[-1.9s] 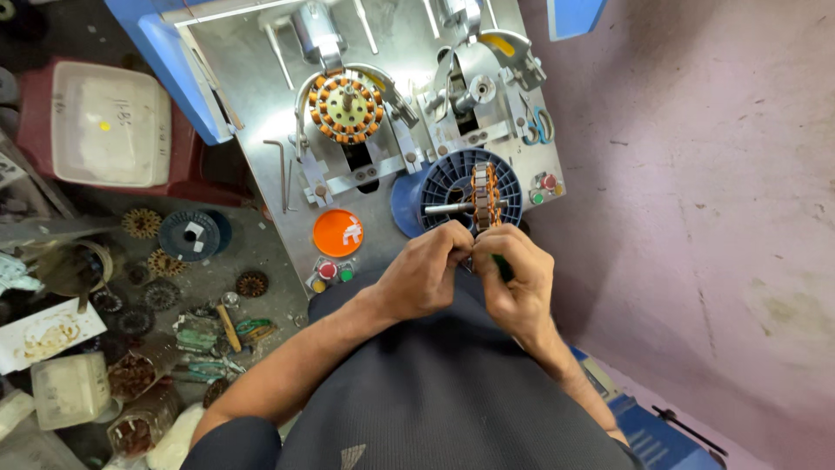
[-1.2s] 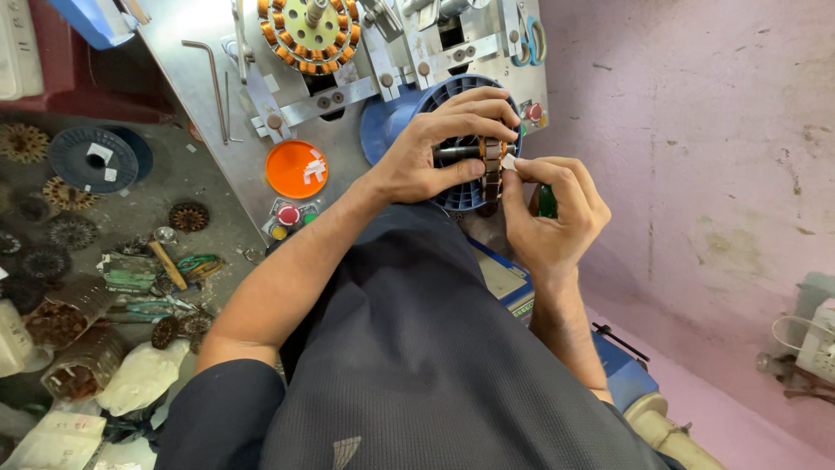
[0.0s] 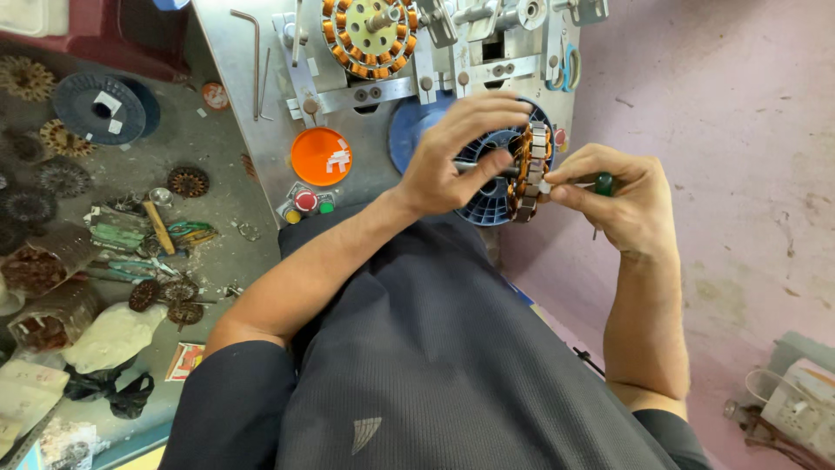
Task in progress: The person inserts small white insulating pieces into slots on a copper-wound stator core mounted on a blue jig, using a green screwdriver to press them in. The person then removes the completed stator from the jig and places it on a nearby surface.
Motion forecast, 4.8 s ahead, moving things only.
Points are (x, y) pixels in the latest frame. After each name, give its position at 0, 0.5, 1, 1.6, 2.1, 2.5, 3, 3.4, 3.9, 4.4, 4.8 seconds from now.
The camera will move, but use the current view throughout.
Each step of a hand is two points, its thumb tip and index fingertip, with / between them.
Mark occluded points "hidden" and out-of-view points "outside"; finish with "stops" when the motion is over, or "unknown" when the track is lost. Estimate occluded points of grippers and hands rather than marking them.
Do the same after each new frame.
copper-wound stator with dark core and steel shaft: (531, 171) (531, 171) (531, 171) (532, 189) (526, 194) (536, 178) (564, 190) (566, 191) (563, 191) (553, 187) (533, 176)
green-handled screwdriver: (601, 189) (603, 185) (604, 193) (597, 188) (591, 191) (590, 191) (654, 226) (662, 250) (659, 250) (683, 272) (623, 245)
small white insulating piece: (544, 187) (548, 195) (549, 205) (541, 203) hidden hidden hidden hidden hidden hidden hidden
left hand: (510, 158)/(519, 122) (419, 60)/(377, 12) (422, 52)/(379, 3) (525, 217)/(558, 173) (513, 221)/(546, 169) (531, 241)/(558, 130) (561, 232)/(603, 144) (566, 220)/(614, 147) (558, 224)/(612, 151) (557, 227)/(599, 146) (547, 221)/(577, 134)
right hand: (549, 195)/(554, 178) (553, 202)/(560, 185) (555, 209)/(561, 194) (549, 204)/(556, 192) (540, 198)/(554, 184) (566, 194)/(591, 153) (626, 220)/(724, 220) (617, 225)/(738, 261) (613, 222)/(727, 257) (647, 237)/(758, 289) (594, 221)/(676, 263)

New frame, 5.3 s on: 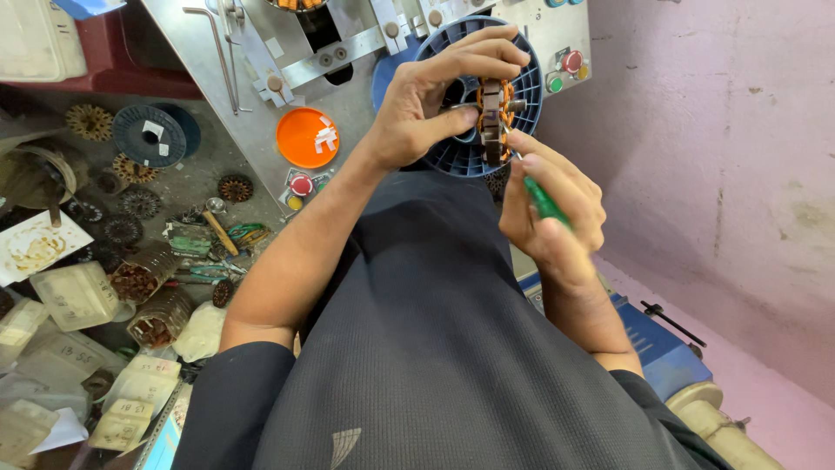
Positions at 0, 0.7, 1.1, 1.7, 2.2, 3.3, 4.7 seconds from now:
green-handled screwdriver: (535, 192) (563, 118) (598, 73) (669, 77) (590, 152) (469, 226) (569, 188)
small white insulating piece: hidden hidden hidden hidden hidden (334, 140) (527, 146)
left hand: (480, 120)/(512, 79) (485, 123)/(510, 80) (480, 115)/(484, 17) (362, 110)/(353, 94) (318, 130)/(313, 126) (329, 146)/(326, 140) (482, 140)/(489, 92)
right hand: (518, 155)/(564, 208) (536, 114)/(612, 119) (558, 77)/(644, 47) (603, 60)/(721, 33) (559, 137)/(648, 127) (429, 214)/(421, 192) (530, 155)/(543, 149)

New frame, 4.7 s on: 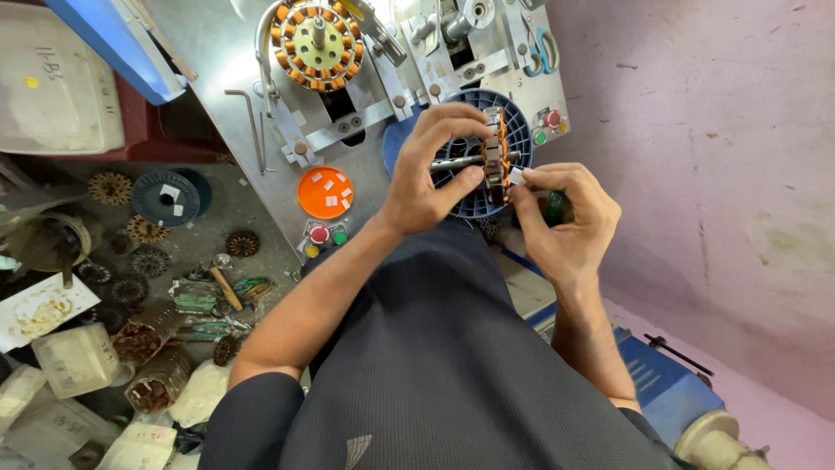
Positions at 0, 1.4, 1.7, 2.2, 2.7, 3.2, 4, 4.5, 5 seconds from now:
copper-wound stator with dark core and steel shaft: (496, 157) (502, 171) (498, 169) (497, 174) (502, 166) (500, 162) (497, 166) (492, 167) (489, 170)
green-handled screwdriver: (555, 208) (539, 160) (559, 153) (545, 149) (573, 146) (576, 206) (546, 164) (539, 140) (530, 109)
left hand: (480, 173)/(484, 136) (489, 172)/(507, 142) (481, 192)/(493, 121) (475, 208)/(493, 124) (501, 226)/(495, 115) (518, 213)/(506, 120) (489, 179)/(502, 146) (479, 168)/(497, 140) (474, 173)/(488, 142)
right hand: (520, 184)/(530, 177) (515, 170)/(510, 155) (515, 179)/(513, 161) (500, 175)/(510, 161) (580, 143)/(606, 106) (544, 191)/(627, 202) (525, 166)/(574, 151) (513, 142)/(583, 94) (505, 129)/(545, 72)

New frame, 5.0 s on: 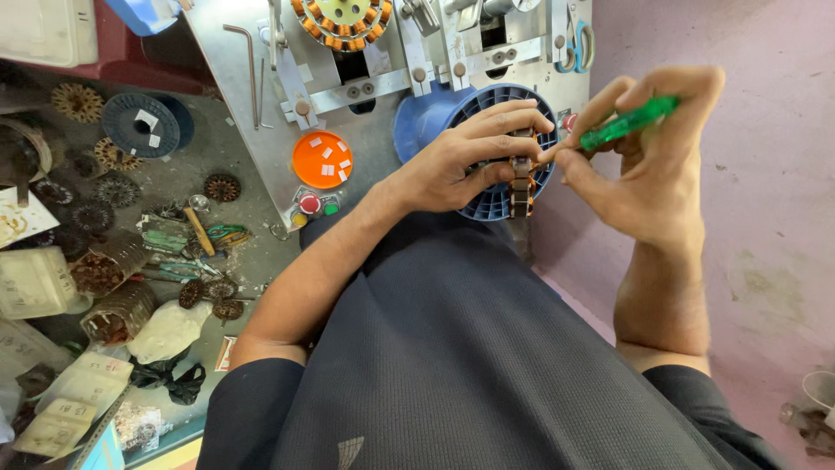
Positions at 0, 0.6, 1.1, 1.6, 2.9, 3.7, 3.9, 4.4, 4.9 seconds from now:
copper-wound stator with dark core and steel shaft: (522, 174) (533, 160) stops
green-handled screwdriver: (607, 133) (741, 216) (627, 232) (620, 235) (559, 271) (539, 246) (529, 239) (601, 219) (593, 216)
small white insulating piece: hidden hidden hidden hidden (511, 242) (495, 238) (492, 233) (561, 182) (553, 177)
left hand: (515, 181)/(542, 153) (386, 145)/(383, 136) (348, 164)/(338, 160) (336, 166)/(329, 164) (505, 239)/(501, 227) (493, 237)/(494, 234) (489, 228)/(491, 223) (386, 76)/(351, 16) (379, 83)/(357, 1)
right hand: (568, 146)/(641, 100) (714, 198)/(822, 210) (618, 218)/(666, 205) (620, 217)/(657, 207) (517, 246)/(526, 243) (497, 225)/(510, 223) (499, 217)/(504, 214) (566, 187)/(579, 182) (557, 182)/(569, 180)

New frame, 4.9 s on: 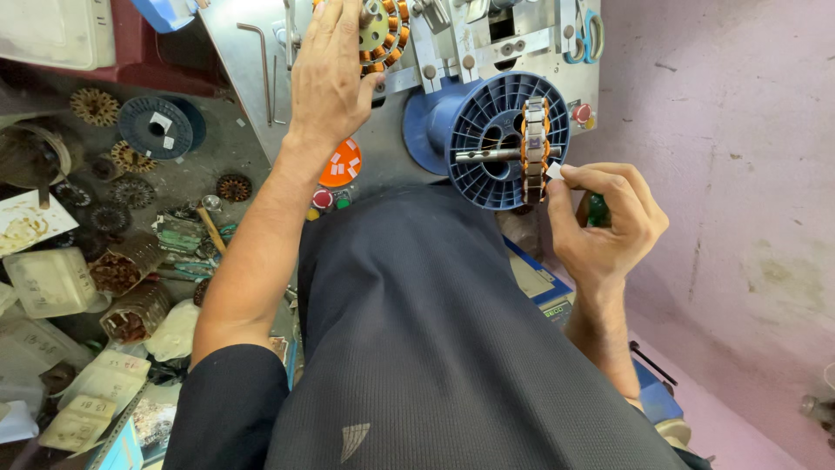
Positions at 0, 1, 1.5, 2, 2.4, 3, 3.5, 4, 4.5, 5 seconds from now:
copper-wound stator with dark core and steel shaft: (535, 150) (535, 150) (535, 150) (535, 150) (539, 161) stops
green-handled screwdriver: (596, 210) (586, 217) (588, 222) (589, 219) (585, 214) (581, 201) (591, 170) (609, 152) (602, 152) (597, 156)
left hand: (380, 77)/outside (387, 64)/(350, 7) (388, 54)/(355, 2) (399, 41)/(354, 2) (524, 178)/(557, 140) (532, 168)/(552, 149) (530, 170)/(552, 125) (521, 192)/(541, 118) (514, 196)/(541, 122) (520, 187)/(542, 127)
right hand: (559, 176)/(571, 173) (551, 181)/(558, 180) (556, 186)/(564, 187) (557, 184)/(567, 183) (559, 178)/(567, 178) (560, 171)/(561, 172) (554, 174)/(560, 162) (551, 174)/(559, 160) (548, 181)/(554, 163) (543, 173)/(558, 157)

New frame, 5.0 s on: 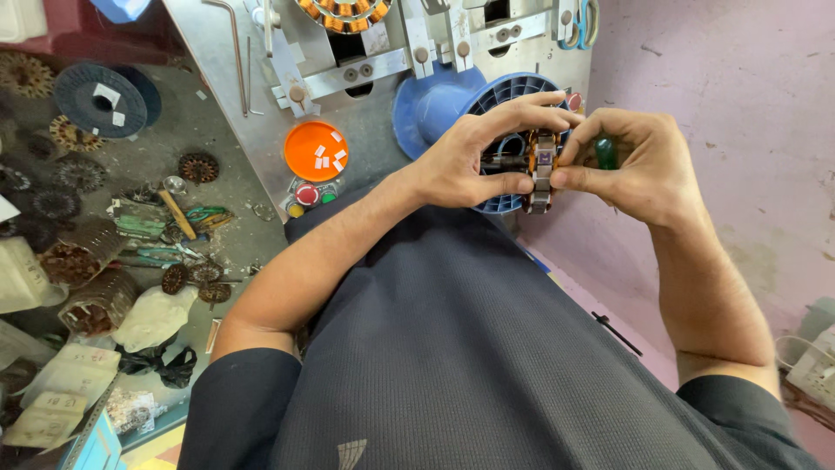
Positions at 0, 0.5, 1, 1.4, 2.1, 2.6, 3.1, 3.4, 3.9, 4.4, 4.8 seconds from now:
copper-wound stator with dark core and steel shaft: (543, 163) (529, 168) (543, 162) (558, 160) (559, 206) (481, 259) (358, 289) (212, 305) (15, 311) outside outside
green-handled screwdriver: (605, 157) (598, 98) (564, 75) (566, 71) (566, 71) (566, 71) hidden hidden hidden hidden hidden
left hand: (534, 192)/(560, 132) (518, 193)/(538, 131) (525, 179)/(529, 167) (520, 183)/(522, 153) (489, 280)/(486, 274) (462, 425)/(411, 329) (339, 430)/(244, 411) (177, 442)/(108, 432) (233, 387)/(248, 361) (177, 410)/(179, 380) (195, 420)/(193, 387)
right hand: (553, 175)/(569, 159) (585, 104)/(597, 63) (575, 81)/(591, 51) (589, 202)/(621, 138) (555, 311)/(592, 203) (515, 319)/(487, 197) (438, 325)/(342, 261) (248, 348)/(187, 321) outside outside outside

